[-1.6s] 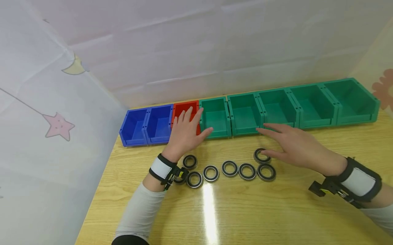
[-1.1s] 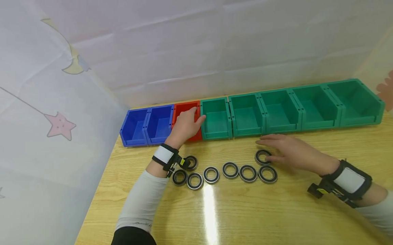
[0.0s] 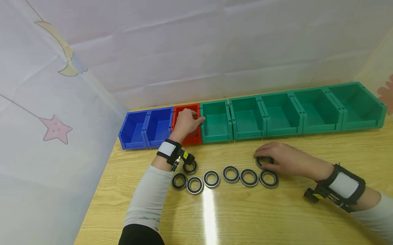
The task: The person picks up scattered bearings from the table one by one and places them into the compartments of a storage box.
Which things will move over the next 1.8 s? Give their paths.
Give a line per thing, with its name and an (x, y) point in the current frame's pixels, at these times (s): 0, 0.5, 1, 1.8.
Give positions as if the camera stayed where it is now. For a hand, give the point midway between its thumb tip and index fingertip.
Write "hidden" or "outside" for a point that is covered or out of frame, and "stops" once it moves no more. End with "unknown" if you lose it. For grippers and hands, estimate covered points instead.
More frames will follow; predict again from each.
right hand: (263, 163) (263, 165) (266, 168) (268, 170)

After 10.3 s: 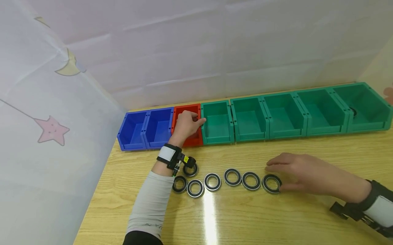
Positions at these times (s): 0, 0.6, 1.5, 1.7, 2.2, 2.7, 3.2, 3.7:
black and silver bearing: (272, 184) (272, 184) (273, 185) (274, 186) (275, 186) (278, 187) (279, 180) (287, 160)
right hand: (277, 182) (272, 188) (273, 189) (274, 190) (275, 191) (278, 190) (281, 183) (288, 164)

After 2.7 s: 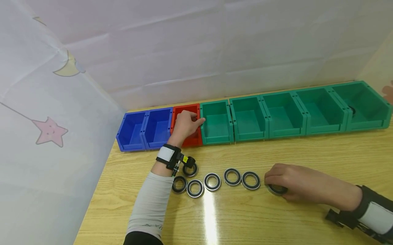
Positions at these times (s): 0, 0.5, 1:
black and silver bearing: (278, 186) (279, 179) (286, 159)
right hand: (278, 190) (280, 183) (288, 163)

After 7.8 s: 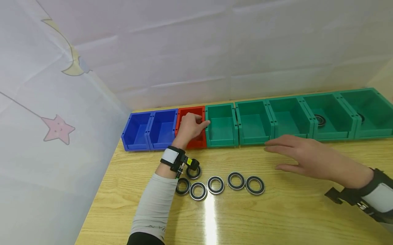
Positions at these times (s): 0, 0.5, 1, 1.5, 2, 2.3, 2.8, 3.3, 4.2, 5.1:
black and silver bearing: (255, 185) (255, 185) (255, 185) (255, 186) (255, 186) (256, 186) (257, 187) (260, 188) (269, 172) (276, 145)
right hand: (273, 161) (259, 187) (256, 193) (257, 194) (256, 192) (256, 192) (258, 195) (263, 195) (271, 180) (278, 154)

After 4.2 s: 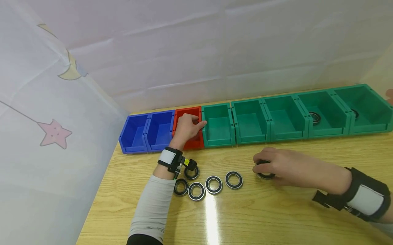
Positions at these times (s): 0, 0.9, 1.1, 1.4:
black and silver bearing: (265, 170) (272, 143) (274, 135) (277, 125)
right hand: (268, 178) (274, 152) (276, 144) (274, 134)

